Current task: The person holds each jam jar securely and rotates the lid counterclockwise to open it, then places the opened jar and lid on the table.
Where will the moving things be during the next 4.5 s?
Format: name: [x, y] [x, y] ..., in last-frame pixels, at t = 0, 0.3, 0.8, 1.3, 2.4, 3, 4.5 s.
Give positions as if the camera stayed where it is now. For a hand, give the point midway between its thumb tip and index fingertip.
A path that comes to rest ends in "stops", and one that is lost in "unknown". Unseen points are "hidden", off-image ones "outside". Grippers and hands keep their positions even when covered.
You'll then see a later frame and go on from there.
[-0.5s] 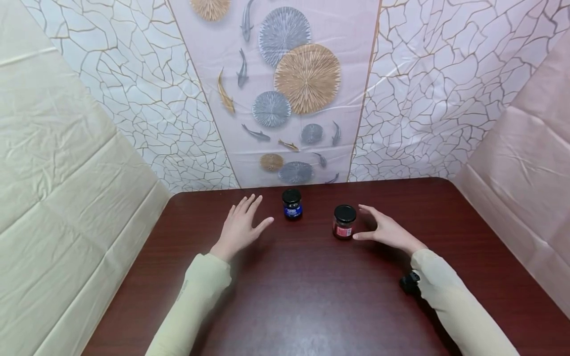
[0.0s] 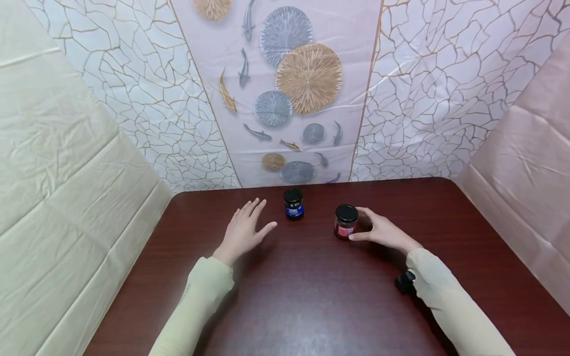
glass jam jar with red label: [345, 225] [346, 225] [346, 225] [346, 225] [351, 200] [361, 183] [361, 169]
black jar lid with white inside: [346, 213] [347, 213] [347, 213] [347, 213] [353, 188] [363, 171] [362, 154]
right hand: [355, 221] [351, 222] [348, 221] [347, 220] [352, 197] [359, 181] [359, 167]

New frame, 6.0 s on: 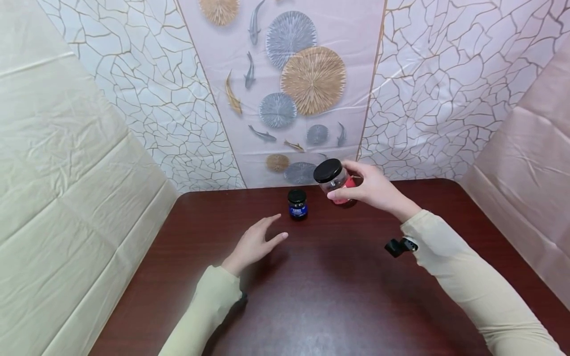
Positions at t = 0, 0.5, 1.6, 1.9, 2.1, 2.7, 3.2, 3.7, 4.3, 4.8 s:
glass jam jar with red label: [336, 185] [332, 196] [328, 212] [328, 216] [328, 217] [327, 219] [324, 224] [320, 237] [315, 223] [315, 222]
black jar lid with white inside: [328, 170] [322, 182] [316, 201] [315, 205] [315, 206] [313, 210] [308, 216] [306, 228] [301, 215] [302, 215]
left hand: [290, 223] [291, 221] [302, 216] [303, 214] [306, 213] [314, 215] [319, 215] [325, 223] [319, 207] [320, 205]
right hand: [333, 183] [330, 196] [325, 211] [324, 215] [324, 217] [322, 220] [318, 226] [317, 241] [305, 225] [308, 224]

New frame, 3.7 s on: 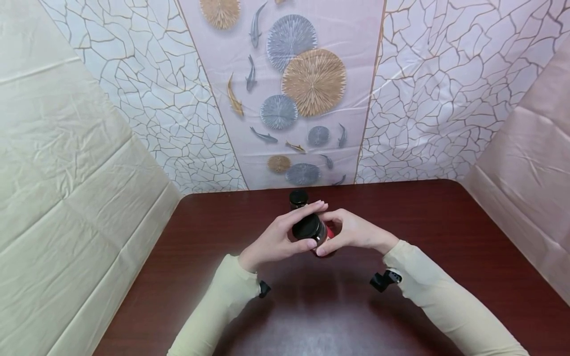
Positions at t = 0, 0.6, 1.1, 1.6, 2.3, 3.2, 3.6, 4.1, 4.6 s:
glass jam jar with red label: [321, 237] [316, 224] [316, 223] [323, 239] [322, 216] [325, 234] [323, 226] [325, 229] [324, 238]
black jar lid with white inside: [307, 228] [302, 216] [303, 215] [308, 225] [306, 208] [307, 229] [306, 219] [310, 218] [309, 230]
left hand: [326, 223] [320, 208] [321, 205] [322, 221] [319, 202] [321, 227] [321, 215] [326, 213] [330, 227]
right hand: [318, 241] [306, 226] [309, 224] [319, 238] [313, 215] [316, 236] [314, 225] [316, 228] [318, 239]

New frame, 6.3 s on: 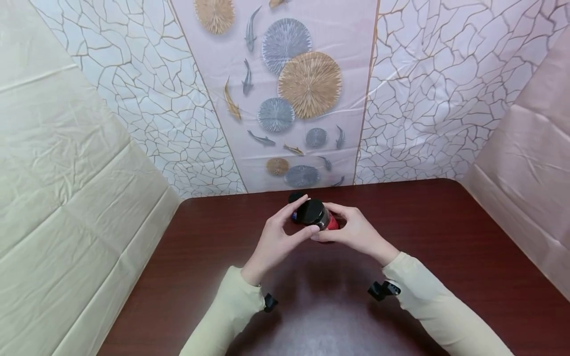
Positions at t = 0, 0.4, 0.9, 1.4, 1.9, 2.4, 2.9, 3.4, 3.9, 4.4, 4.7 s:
glass jam jar with red label: [325, 222] [325, 239] [325, 232] [324, 245] [324, 240] [325, 238] [325, 236] [328, 234] [329, 233] stops
black jar lid with white inside: [311, 212] [312, 230] [310, 224] [309, 238] [308, 234] [305, 230] [291, 220] [275, 214] [267, 210] [260, 209] [257, 209]
left hand: [319, 211] [321, 228] [320, 222] [324, 239] [323, 234] [321, 232] [307, 220] [291, 213] [282, 208] [275, 206] [271, 206]
right hand: [318, 221] [319, 240] [317, 234] [318, 248] [318, 244] [319, 239] [323, 237] [327, 236] stops

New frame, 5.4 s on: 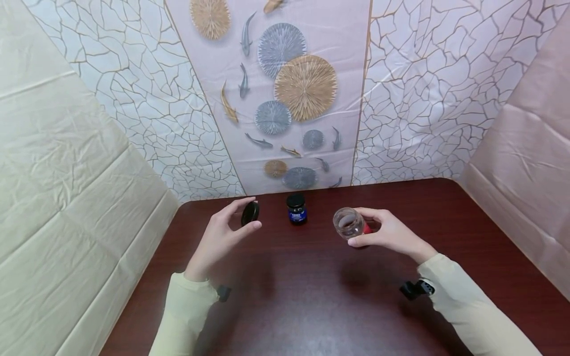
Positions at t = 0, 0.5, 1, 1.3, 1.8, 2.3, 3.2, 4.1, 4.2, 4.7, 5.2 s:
glass jam jar with red label: [352, 226] [376, 217] [391, 211] [397, 206] [409, 203] [420, 203] [429, 211] [427, 218] [426, 218] [427, 218] [434, 221]
right hand: [351, 226] [375, 217] [389, 211] [396, 205] [408, 202] [419, 201] [427, 207] [425, 217] [424, 217] [425, 217] [431, 219]

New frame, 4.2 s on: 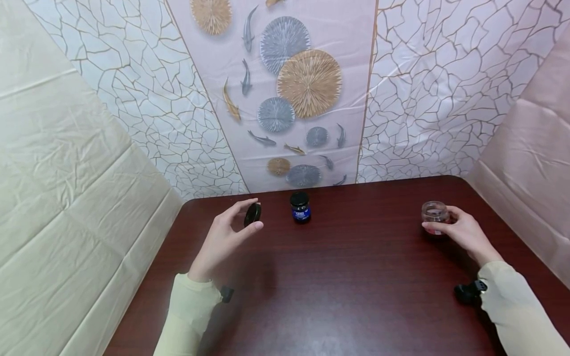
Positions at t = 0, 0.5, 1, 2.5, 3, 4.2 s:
black jar lid with white inside: [252, 215] [254, 215] [257, 216] [249, 210] [239, 206] [215, 205]
left hand: [266, 212] [268, 212] [271, 213] [262, 207] [251, 205] [223, 202]

